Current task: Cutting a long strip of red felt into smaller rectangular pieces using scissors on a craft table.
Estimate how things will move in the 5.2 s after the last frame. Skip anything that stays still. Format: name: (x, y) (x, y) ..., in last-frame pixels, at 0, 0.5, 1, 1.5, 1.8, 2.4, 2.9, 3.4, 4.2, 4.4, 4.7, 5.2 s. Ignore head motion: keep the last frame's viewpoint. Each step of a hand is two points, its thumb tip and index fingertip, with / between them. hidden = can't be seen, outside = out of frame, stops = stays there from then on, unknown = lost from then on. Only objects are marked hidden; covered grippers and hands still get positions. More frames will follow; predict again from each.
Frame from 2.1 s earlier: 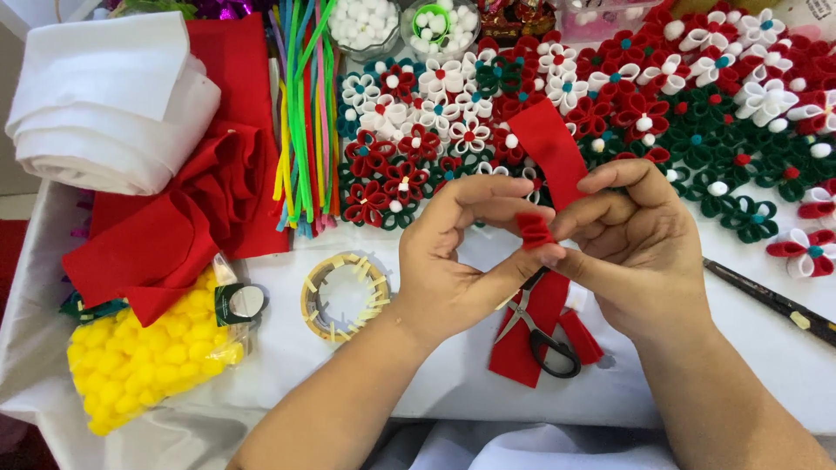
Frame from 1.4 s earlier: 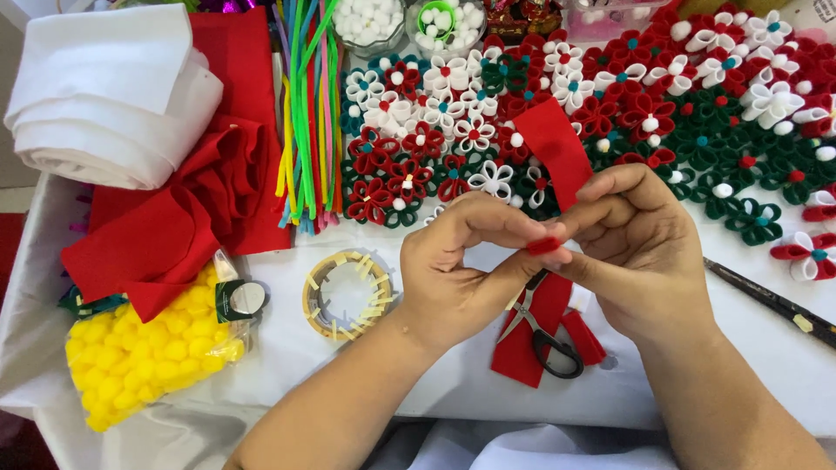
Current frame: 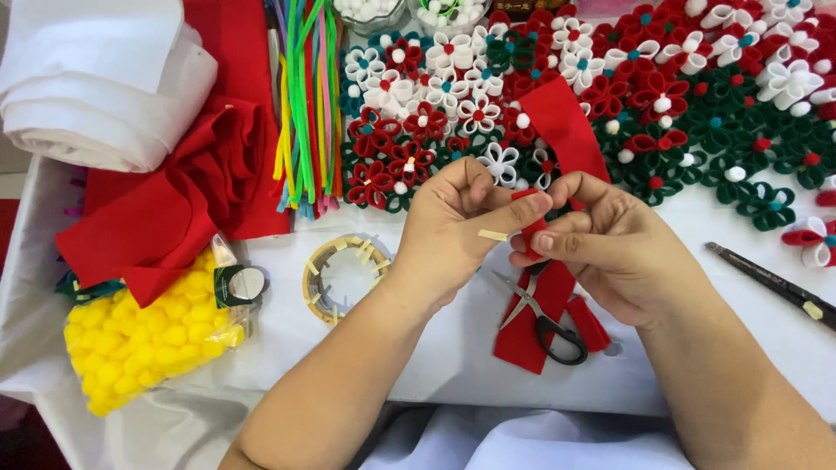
folded red felt piece: (530, 219) (541, 204) (547, 239) (552, 244) (545, 237) (549, 229) (551, 234) (554, 239) stops
left hand: (536, 200)/(479, 205) (538, 209)/(510, 208) (540, 214)/(563, 196) (541, 220)/(564, 202) (542, 226)/(564, 203) (536, 229)/(564, 198) (530, 233)/(564, 201) (549, 218)/(567, 203) (550, 220)/(566, 202) (551, 221)/(567, 203) (547, 224)/(567, 202) (541, 230)/(567, 203)
right hand: (547, 238)/(549, 205) (539, 236)/(566, 205) (567, 256)/(559, 213) (552, 251)/(554, 222) (553, 236)/(542, 222) (538, 234)/(558, 228) (542, 234)/(555, 245) (540, 248)/(559, 244) (547, 251)/(556, 220) (548, 252)/(565, 229) (552, 252)/(566, 233) (545, 244)/(554, 233)

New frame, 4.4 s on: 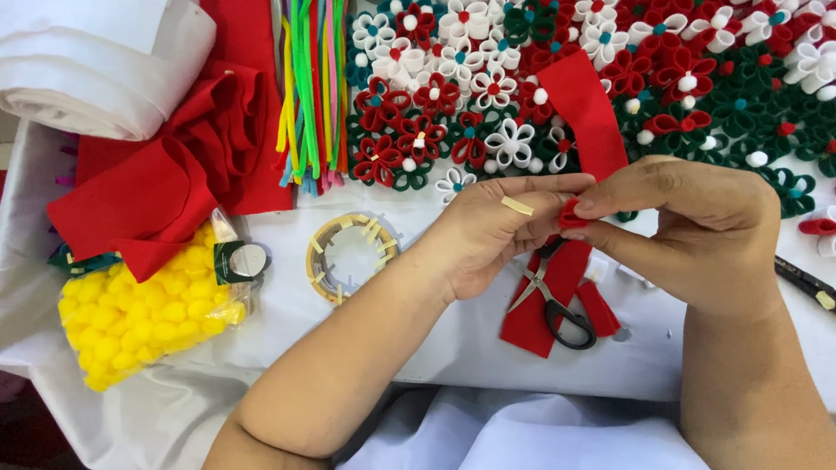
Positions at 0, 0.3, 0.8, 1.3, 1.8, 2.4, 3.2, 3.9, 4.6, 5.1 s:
folded red felt piece: (572, 217) (569, 219) (570, 222) (570, 224) (567, 208) (563, 205) (576, 202) (584, 172) (576, 180) (550, 140)
left hand: (568, 203)/(585, 184) (564, 205)/(585, 184) (557, 212)/(584, 184) (553, 200)/(578, 182) (553, 184)/(535, 163) (557, 186)/(518, 183) (581, 214)/(500, 198) (581, 198)/(612, 180) (571, 192)/(588, 149) (548, 156)/(547, 99)
right hand: (567, 234)/(587, 209) (571, 233)/(588, 213) (564, 225)/(576, 213) (565, 222)/(571, 216) (561, 236)/(569, 207) (560, 237)/(565, 207) (570, 232)/(574, 213) (574, 215)/(581, 209) (575, 211)/(652, 189) (573, 349)/(563, 247)

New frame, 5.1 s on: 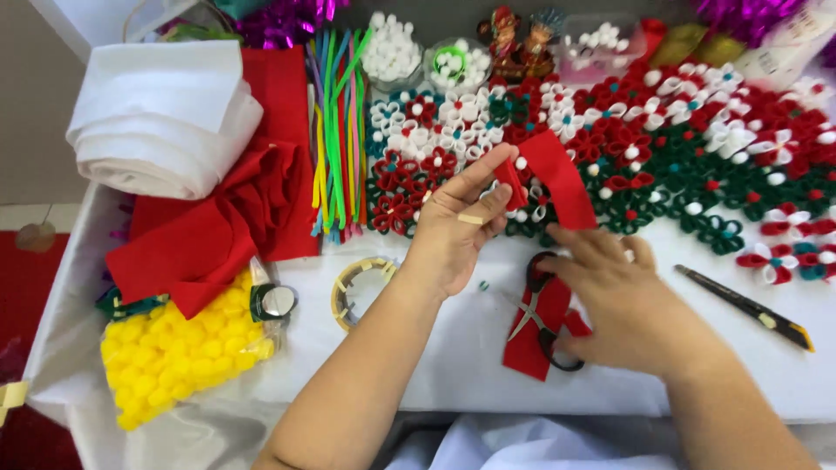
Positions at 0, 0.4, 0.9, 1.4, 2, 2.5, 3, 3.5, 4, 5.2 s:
folded red felt piece: (511, 180) (511, 176) (500, 175) (505, 181) (499, 180) (501, 183) (503, 186) (503, 184) (516, 198) (525, 214)
black-handled scissors: (529, 311) (509, 313) (527, 311) (554, 304) (536, 280) (533, 273) (533, 277) (524, 269) (536, 274) (537, 266)
left hand: (510, 192)/(505, 151) (506, 189)/(507, 145) (496, 188)/(499, 145) (499, 193)/(506, 147) (494, 190)/(494, 144) (496, 195)/(498, 146) (500, 200)/(498, 151) (498, 197)/(497, 148) (511, 211)/(512, 165) (517, 229)/(520, 185)
right hand: (562, 354)/(539, 266) (548, 334)/(548, 308) (555, 327)/(558, 295) (601, 342)/(517, 348) (571, 320)/(503, 332) (573, 322)/(504, 331) (570, 324)/(502, 338) (545, 310)/(519, 350) (564, 315)/(515, 350) (548, 300)/(528, 330)

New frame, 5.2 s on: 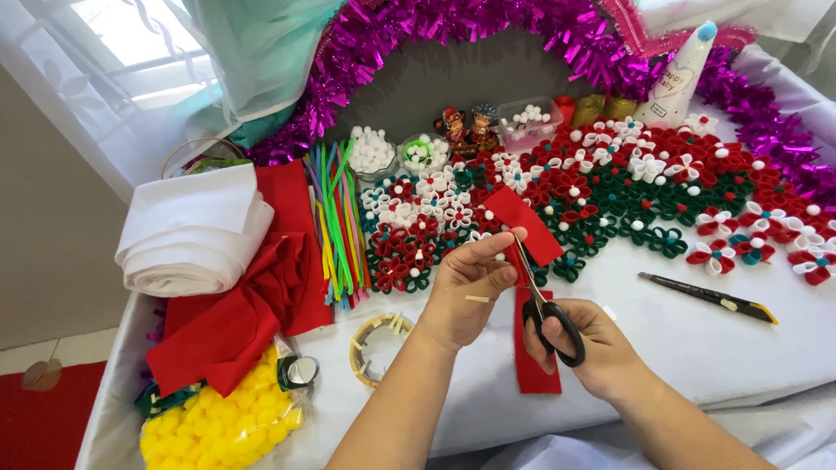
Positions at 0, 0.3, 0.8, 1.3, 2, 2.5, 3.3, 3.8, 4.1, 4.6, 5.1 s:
folded red felt piece: (517, 261) (519, 265) (524, 268) (530, 273) (539, 269) (545, 275) (545, 281) (547, 286) (546, 280) (543, 276) (537, 284)
black-handled scissors: (534, 290) (539, 291) (544, 292) (549, 288) (619, 263) (613, 270) (602, 280) (605, 286) (679, 268) (629, 250) (581, 243)
left hand: (513, 274)/(509, 239) (518, 281)/(517, 248) (521, 284)/(520, 251) (526, 291)/(528, 259) (538, 289)/(545, 250) (540, 287)/(557, 265) (539, 290)/(561, 279) (544, 296)/(565, 285) (541, 290)/(561, 278) (538, 288)/(560, 269) (529, 296)/(560, 275)
right hand: (548, 319)/(538, 357) (558, 325)/(539, 358) (568, 328)/(543, 359) (579, 310)/(555, 367) (557, 298)/(591, 262) (572, 305)/(585, 270) (618, 322)/(667, 306) (626, 319)/(664, 318) (692, 283)/(690, 301) (571, 290)/(616, 246) (542, 287)/(573, 245)

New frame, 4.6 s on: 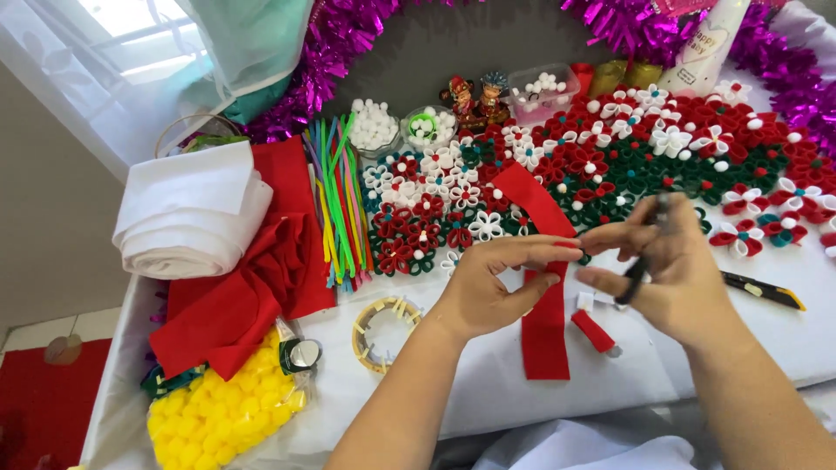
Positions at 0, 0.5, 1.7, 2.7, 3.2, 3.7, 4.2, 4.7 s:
folded red felt piece: (558, 261) (550, 269) (524, 224) (476, 210) (481, 212) (491, 218) (495, 221) (507, 232)
black-handled scissors: (653, 232) (600, 224) (609, 204) (527, 257) (528, 255) (531, 251) (535, 253) (538, 254)
left hand: (552, 274)/(576, 255) (542, 282)/(576, 260) (526, 229)/(530, 216) (472, 218)/(464, 191) (477, 221)/(465, 193) (487, 225)/(476, 197) (493, 231)/(476, 201) (507, 246)/(492, 212)
right hand: (587, 275)/(638, 228) (555, 272)/(591, 226) (530, 246)/(560, 211) (542, 286)/(515, 326) (547, 282)/(522, 329) (551, 272)/(530, 327) (557, 284)/(539, 323) (547, 289)/(536, 314)

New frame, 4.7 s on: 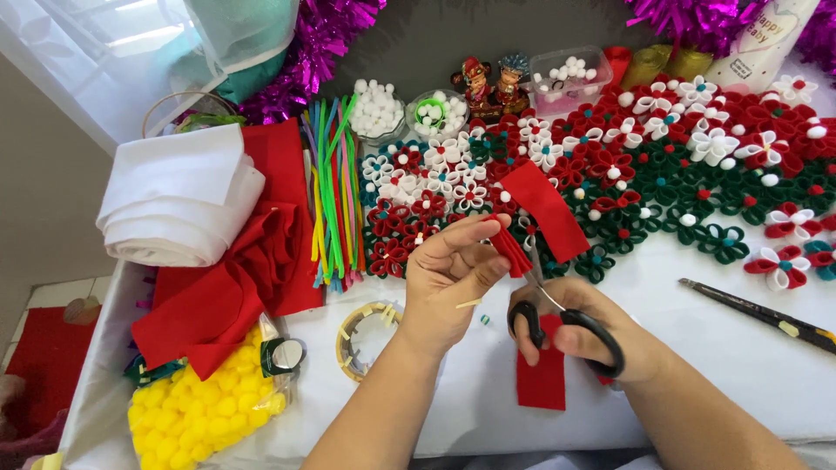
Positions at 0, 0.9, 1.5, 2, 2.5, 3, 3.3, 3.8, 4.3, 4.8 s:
folded red felt piece: (509, 251) (508, 253) (515, 259) (520, 266) (525, 270) (532, 264) (543, 267) (554, 279) (558, 290) (539, 278)
black-handled scissors: (539, 287) (539, 290) (537, 294) (541, 292) (545, 294) (644, 240) (618, 250) (672, 272) (661, 357) (664, 309)
left hand: (507, 267)/(495, 226) (503, 270)/(493, 228) (516, 281)/(505, 240) (524, 286)/(516, 250) (530, 292)/(524, 258) (540, 285)/(538, 255) (527, 293)/(559, 267) (566, 299)/(547, 266) (542, 287)/(540, 277) (535, 282)/(531, 269)
right hand: (543, 335)/(532, 352) (553, 332)/(532, 329) (526, 344)/(549, 353) (540, 349)/(547, 355) (537, 341)/(553, 348) (569, 289)/(590, 245) (530, 289)/(577, 236) (555, 287)/(603, 241) (565, 307)/(676, 240) (556, 293)/(618, 254)

